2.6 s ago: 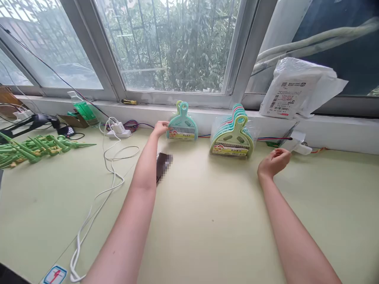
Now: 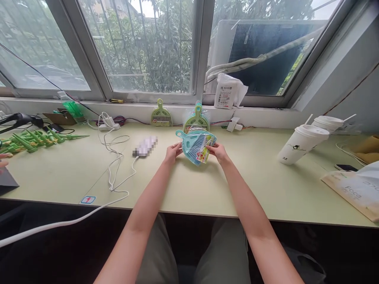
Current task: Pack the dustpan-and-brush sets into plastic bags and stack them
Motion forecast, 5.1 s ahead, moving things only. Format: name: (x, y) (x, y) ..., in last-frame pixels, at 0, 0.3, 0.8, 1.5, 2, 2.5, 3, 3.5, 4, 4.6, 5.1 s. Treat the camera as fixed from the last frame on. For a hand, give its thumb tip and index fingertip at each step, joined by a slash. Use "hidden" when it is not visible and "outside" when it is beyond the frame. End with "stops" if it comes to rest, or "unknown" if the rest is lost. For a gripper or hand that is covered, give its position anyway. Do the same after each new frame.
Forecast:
teal plastic dustpan: (196, 147) (199, 147) (200, 150) (198, 150) (193, 153) (209, 141) (209, 141) (194, 144) (199, 150) (199, 145) (190, 146)
teal brush with blue bristles: (194, 145) (197, 146) (198, 149) (196, 149) (191, 152) (208, 139) (208, 139) (194, 145) (199, 150) (198, 147) (211, 148)
colorful paper label card: (205, 148) (206, 148) (206, 148) (203, 150) (199, 149) (218, 144) (217, 144) (216, 145) (255, 149) (256, 154) (256, 154)
clear plastic bag: (196, 145) (198, 144) (197, 142) (192, 140) (186, 146) (172, 141) (160, 138) stops
left hand: (182, 142)/(183, 143) (184, 142)/(184, 143) (184, 142)/(185, 145) (180, 139)/(178, 143) (182, 140)/(182, 145) (168, 139)/(160, 134) (174, 147)/(178, 150) (188, 147)/(186, 141) (190, 147)/(190, 145) (192, 145)/(192, 141) (181, 145)/(183, 141)
right hand: (205, 146)/(207, 144) (207, 146)/(208, 145) (208, 147)/(209, 146) (205, 147)/(208, 147) (201, 147)/(202, 147) (218, 142)/(221, 142) (217, 143)/(220, 143) (218, 143)/(218, 147) (259, 152)/(249, 144) (201, 143)/(201, 144) (214, 137)/(213, 142)

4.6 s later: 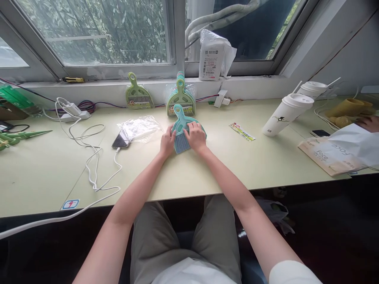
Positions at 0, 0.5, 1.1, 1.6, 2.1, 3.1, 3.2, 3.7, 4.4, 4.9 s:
teal plastic dustpan: (184, 129) (175, 130) (180, 138) (193, 144) (193, 143) (173, 130) (171, 129) (167, 129) (173, 126) (173, 126)
teal brush with blue bristles: (183, 131) (197, 131) (212, 139) (199, 140) (194, 142) (174, 130) (172, 129) (167, 129) (171, 125) (171, 124)
colorful paper label card: (242, 132) (242, 132) (242, 132) (242, 132) (242, 132) (243, 131) (218, 125) (195, 132) (180, 129) (181, 131)
left hand: (176, 130)/(176, 124) (165, 130)/(166, 125) (166, 132)/(167, 136) (183, 141)/(183, 147) (176, 140)/(183, 140) unknown
right hand: (186, 126)/(187, 127) (199, 118)/(199, 123) (206, 132)/(210, 132) (194, 133)/(195, 133) (186, 138)/(187, 138) (224, 126)/(229, 123) (214, 128)/(214, 127) (192, 132)/(193, 128) (175, 134)/(175, 123) (182, 133)/(184, 127)

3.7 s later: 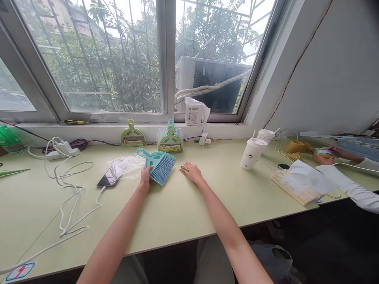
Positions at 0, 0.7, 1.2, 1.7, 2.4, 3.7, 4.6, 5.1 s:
teal plastic dustpan: (159, 166) (165, 164) (165, 163) (167, 163) (170, 166) (169, 160) (167, 162) (172, 159)
teal brush with blue bristles: (159, 166) (163, 163) (163, 162) (165, 162) (167, 166) (168, 158) (165, 160) (170, 157)
colorful paper label card: (185, 168) (171, 167) (172, 168) (173, 167) (177, 169) (175, 164) (172, 166) (176, 164)
clear plastic bag: (127, 166) (127, 166) (127, 166) (127, 166) (131, 165) (145, 150) stops
left hand: (153, 166)/(152, 164) (166, 169)/(162, 165) (167, 170)/(162, 165) (166, 169)/(164, 164) (131, 175)/(134, 174) (149, 162)/(149, 161) (149, 161)/(144, 158) (156, 164)/(145, 154)
right hand: (182, 168)/(183, 165) (166, 171)/(167, 160) (173, 169)/(175, 164) (174, 166)/(174, 166) (178, 168)/(178, 166) (176, 162)/(177, 162) (174, 166)/(174, 165) (178, 164)/(178, 162)

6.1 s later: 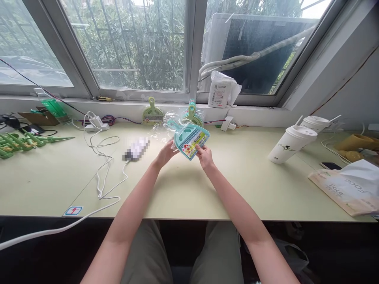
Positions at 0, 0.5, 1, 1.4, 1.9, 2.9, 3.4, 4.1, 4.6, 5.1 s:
teal plastic dustpan: (189, 139) (188, 139) (191, 136) (196, 133) (190, 137) (189, 139) (185, 140) (186, 139) (187, 138) (189, 141)
teal brush with blue bristles: (188, 136) (186, 137) (190, 135) (194, 132) (189, 136) (189, 139) (185, 140) (187, 139) (188, 139) (189, 142)
colorful paper label card: (195, 144) (193, 145) (196, 144) (200, 142) (196, 144) (202, 149) (198, 153) (203, 155) stops
clear plastic bag: (172, 129) (181, 131) (188, 133) (193, 133) (189, 137) (190, 141) (185, 143) (187, 143) stops
left hand: (175, 142)/(180, 137) (180, 143)/(184, 143) (186, 145)/(189, 143) (190, 147)/(193, 143) (187, 148)/(185, 143) (186, 148)/(184, 143) (182, 145)/(180, 142) (184, 147)/(181, 142) (185, 147)/(182, 143) (187, 148)/(184, 143)
right hand: (195, 144)/(196, 143) (193, 144)/(195, 144) (196, 144)/(197, 143) (200, 142)/(201, 140) (196, 143)/(196, 142) (203, 143)/(206, 143) (198, 145)/(201, 145) (203, 146)/(203, 148) (201, 148)/(202, 149) (198, 146)/(199, 149)

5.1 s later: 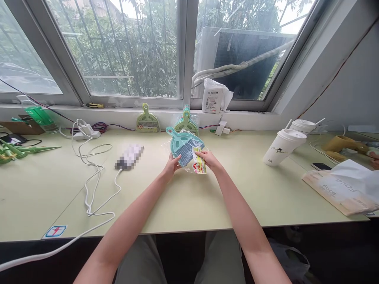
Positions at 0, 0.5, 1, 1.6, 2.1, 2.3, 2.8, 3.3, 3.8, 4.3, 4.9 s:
teal plastic dustpan: (185, 147) (187, 147) (184, 153) (181, 151) (178, 150) (178, 150) (179, 145) (178, 146) (178, 146) (178, 147) (185, 144)
teal brush with blue bristles: (185, 148) (187, 147) (183, 153) (179, 150) (176, 149) (177, 150) (178, 145) (177, 145) (177, 145) (177, 146) (183, 143)
colorful paper label card: (199, 161) (202, 155) (197, 156) (192, 152) (186, 150) (186, 151) (189, 150) (186, 151) (186, 152) (185, 153) (192, 152)
left hand: (183, 155)/(179, 149) (191, 161)/(187, 153) (187, 160)/(187, 157) (186, 159)/(185, 156) (183, 158)/(182, 155) (182, 158)/(182, 155) (183, 158)/(181, 151) (182, 157)/(178, 151) (181, 158)/(178, 152) (178, 160)/(176, 153) (187, 158)/(183, 149)
right hand: (194, 152)/(195, 155) (204, 146)/(204, 150) (193, 156)/(196, 144) (193, 154)/(193, 151) (189, 158)/(185, 158) (186, 160)/(184, 159) (190, 156)/(188, 149) (185, 157)/(185, 149) (183, 158)/(185, 151) (193, 151)/(190, 149) (192, 151)/(192, 143)

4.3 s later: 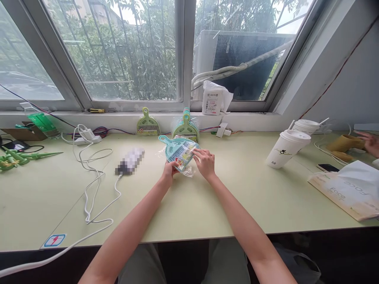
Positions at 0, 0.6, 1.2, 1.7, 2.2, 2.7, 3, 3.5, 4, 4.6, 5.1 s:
left hand: (179, 165)/(177, 157) (187, 162)/(184, 153) (185, 162)/(182, 153) (185, 164)/(182, 154) (188, 164)/(183, 153) (183, 162)/(180, 151) (183, 161)/(178, 150) (183, 161)/(178, 150) (184, 161)/(180, 152) (179, 160)/(176, 151) (179, 161)/(176, 150)
right hand: (194, 155)/(191, 152) (193, 155)/(193, 146) (192, 157)/(195, 148) (190, 158)/(191, 147) (191, 157)/(194, 147) (193, 156)/(190, 149) (189, 159)/(186, 156) (186, 161)/(183, 153) (186, 160)/(185, 150) (191, 156)/(187, 151) (195, 156)/(190, 152)

